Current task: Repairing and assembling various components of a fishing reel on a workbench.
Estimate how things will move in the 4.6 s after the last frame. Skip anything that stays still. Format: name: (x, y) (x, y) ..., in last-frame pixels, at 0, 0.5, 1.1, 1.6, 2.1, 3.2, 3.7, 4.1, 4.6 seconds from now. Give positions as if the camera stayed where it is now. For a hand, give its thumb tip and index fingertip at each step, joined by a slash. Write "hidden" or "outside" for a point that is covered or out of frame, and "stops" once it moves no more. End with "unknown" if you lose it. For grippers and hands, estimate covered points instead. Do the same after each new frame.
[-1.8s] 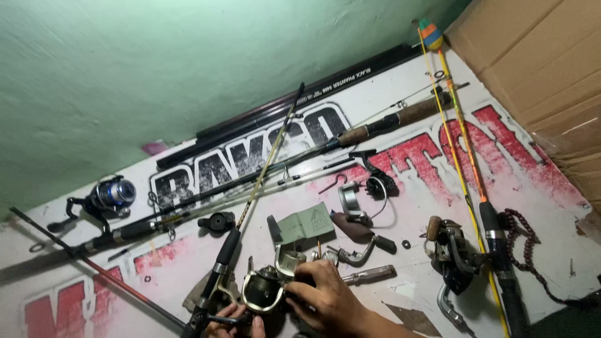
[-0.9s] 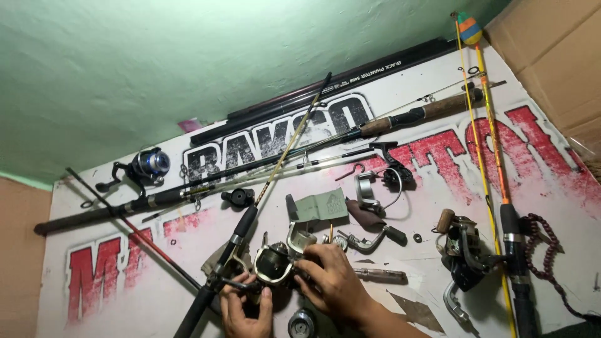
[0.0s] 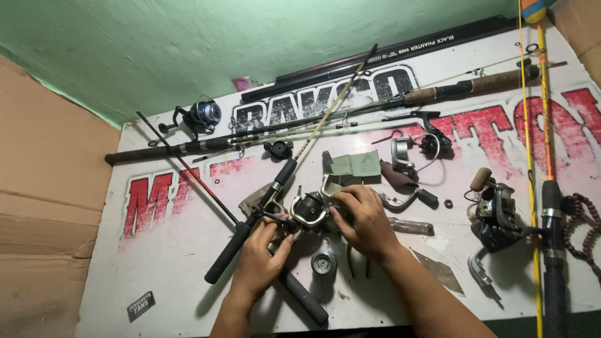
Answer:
short yellow fishing rod with black handle: (285, 174) (283, 172) (280, 162) (285, 141) (250, 139) (228, 136) (230, 145) (227, 140) (247, 134)
silver spinning reel with dark green spool: (309, 210) (302, 210) (304, 205) (302, 180) (285, 157) (273, 143) (277, 146) (273, 159) (288, 150)
left hand: (290, 239)/(287, 223) (274, 212)/(261, 192) (264, 205)/(262, 194) (262, 189)/(268, 178) (256, 167)/(272, 145) (247, 159)/(265, 139) (254, 180)/(260, 151) (247, 183)/(260, 153) (245, 164)/(266, 143)
right hand: (333, 210)/(334, 199) (306, 208)/(308, 192) (304, 205)/(304, 184) (290, 194)/(307, 143) (279, 170)/(293, 138) (273, 176)/(286, 126) (285, 181)/(290, 143) (285, 181)/(301, 139) (286, 179)/(314, 130)

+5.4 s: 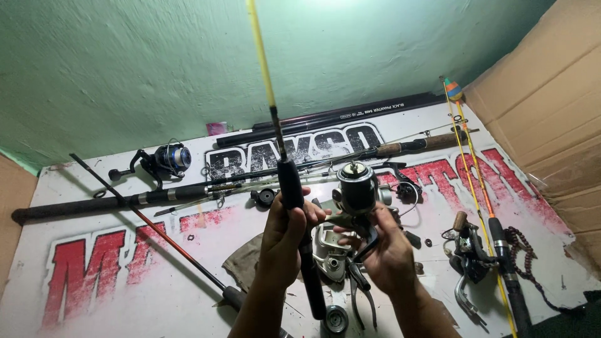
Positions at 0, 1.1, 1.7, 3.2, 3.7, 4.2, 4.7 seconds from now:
short yellow fishing rod with black handle: (290, 184) (285, 204) (282, 209) (291, 216) (297, 214) (293, 210) (294, 207)
silver spinning reel with dark green spool: (357, 194) (340, 192) (338, 185) (348, 193) (349, 193) (360, 204) (364, 199)
left hand: (297, 212)/(307, 189) (304, 221)/(314, 213) (313, 227)/(310, 217) (326, 227)/(318, 225) (326, 237)/(320, 225) (318, 235)/(316, 225) (330, 238)/(320, 212)
right hand: (385, 211)/(354, 197) (324, 274)/(319, 279) (335, 269)/(330, 270) (318, 263)/(314, 261) (318, 271)/(317, 257) (320, 269)/(319, 255) (319, 256)/(317, 258)

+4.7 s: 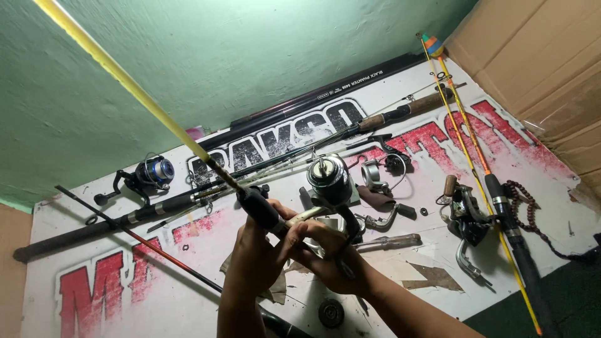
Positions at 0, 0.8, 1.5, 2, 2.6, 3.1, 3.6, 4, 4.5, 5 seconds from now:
short yellow fishing rod with black handle: (257, 207) (254, 203) (261, 208) (260, 207) (259, 206) (257, 207) (260, 209) (261, 212) (253, 224) (251, 225)
silver spinning reel with dark green spool: (332, 186) (319, 177) (326, 187) (327, 185) (332, 184) (329, 182) (333, 184) (337, 191) (327, 189) (325, 186)
left hand: (302, 233)/(286, 208) (296, 222)/(278, 204) (299, 233)/(279, 211) (298, 230)/(278, 206) (299, 231)/(283, 207) (303, 225)/(283, 215) (306, 232)/(288, 210) (308, 234)/(287, 211) (304, 240)/(287, 221) (307, 239)/(293, 221)
right hand: (290, 253)/(287, 256) (288, 250)/(288, 237) (289, 255)/(285, 247) (285, 254)/(287, 247) (294, 251)/(301, 231) (287, 245)/(290, 237) (293, 254)/(288, 256) (290, 258)/(290, 239) (309, 259)/(297, 243) (315, 252)/(301, 241)

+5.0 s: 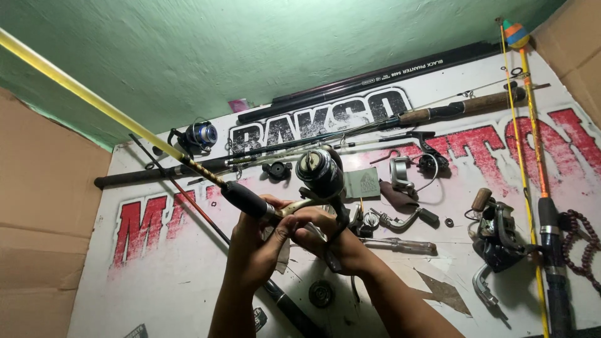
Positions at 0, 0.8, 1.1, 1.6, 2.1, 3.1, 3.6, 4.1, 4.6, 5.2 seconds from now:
short yellow fishing rod with black handle: (244, 199) (245, 197) (245, 198) (244, 197) (247, 198) (245, 197) (232, 197) (234, 190) (246, 206) (248, 210)
silver spinning reel with dark green spool: (322, 177) (324, 176) (324, 176) (322, 174) (323, 176) (323, 178) (306, 171) (287, 172) (291, 182) (297, 185)
left hand: (292, 223)/(283, 203) (296, 216)/(280, 206) (298, 217)/(281, 207) (294, 217)/(279, 208) (297, 217)/(282, 206) (286, 218)/(276, 207) (261, 215)/(260, 194) (258, 200)/(253, 190) (272, 211)/(266, 203) (271, 216)/(268, 209)
right hand: (298, 236)/(289, 223) (289, 231)/(286, 222) (291, 237)/(292, 217) (290, 233)/(286, 223) (293, 233)/(288, 225) (287, 238)/(289, 218) (297, 240)/(293, 223) (297, 234)/(289, 223) (305, 247)/(306, 228) (311, 242)/(310, 242)

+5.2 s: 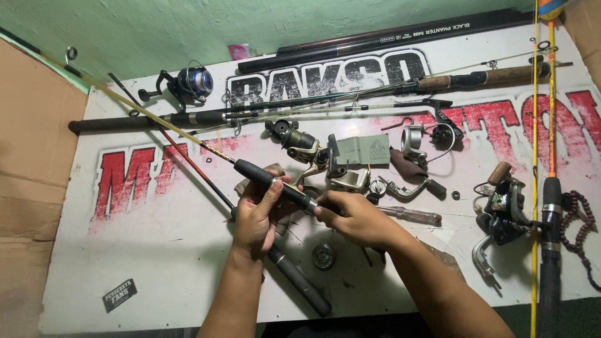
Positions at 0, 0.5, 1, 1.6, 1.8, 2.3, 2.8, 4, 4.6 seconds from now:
short yellow fishing rod with black handle: (254, 173) (258, 174) (260, 163) (265, 161) (266, 161) (267, 166) (266, 172) (249, 142) (262, 134)
silver spinning reel with dark green spool: (308, 150) (309, 151) (314, 138) (316, 132) (318, 132) (326, 136) (328, 138) (322, 137) (333, 140)
left hand: (278, 181)/(275, 173) (279, 184)/(278, 176) (284, 171)/(282, 163) (289, 168)/(287, 160) (290, 170)/(287, 161) (295, 180)/(292, 170) (295, 185)/(291, 172) (258, 167)/(264, 141) (272, 171)/(280, 147)
right hand: (318, 212)/(316, 211) (316, 222)/(318, 206) (321, 209)/(324, 195) (331, 201)/(330, 192) (325, 207)/(327, 187) (320, 203)/(320, 192) (325, 210)/(322, 199) (323, 162)/(321, 147) (319, 164)/(334, 136)

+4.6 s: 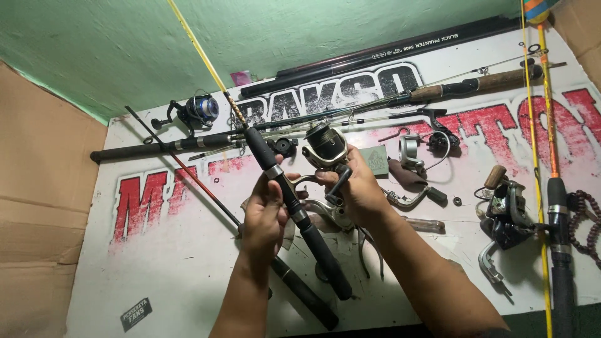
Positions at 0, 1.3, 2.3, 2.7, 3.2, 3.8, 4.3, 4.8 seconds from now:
short yellow fishing rod with black handle: (260, 148) (263, 146) (266, 150) (254, 145) (247, 164) (237, 171) (247, 174) (245, 188)
silver spinning reel with dark green spool: (327, 150) (331, 145) (331, 148) (343, 160) (370, 150) (378, 154) (357, 160) (333, 164)
left hand: (270, 181)/(278, 160) (304, 201)/(307, 202) (301, 209)/(308, 211) (292, 201)/(294, 195) (301, 202)/(297, 191) (282, 191)/(275, 192) (279, 198)/(264, 194) (291, 190)/(287, 171)
right hand: (314, 173)/(328, 147) (316, 168)/(341, 130) (329, 177)/(335, 133) (331, 187)/(345, 144) (360, 178)/(370, 136) (364, 177)/(385, 139) (346, 184)/(363, 145) (329, 197)/(340, 147)

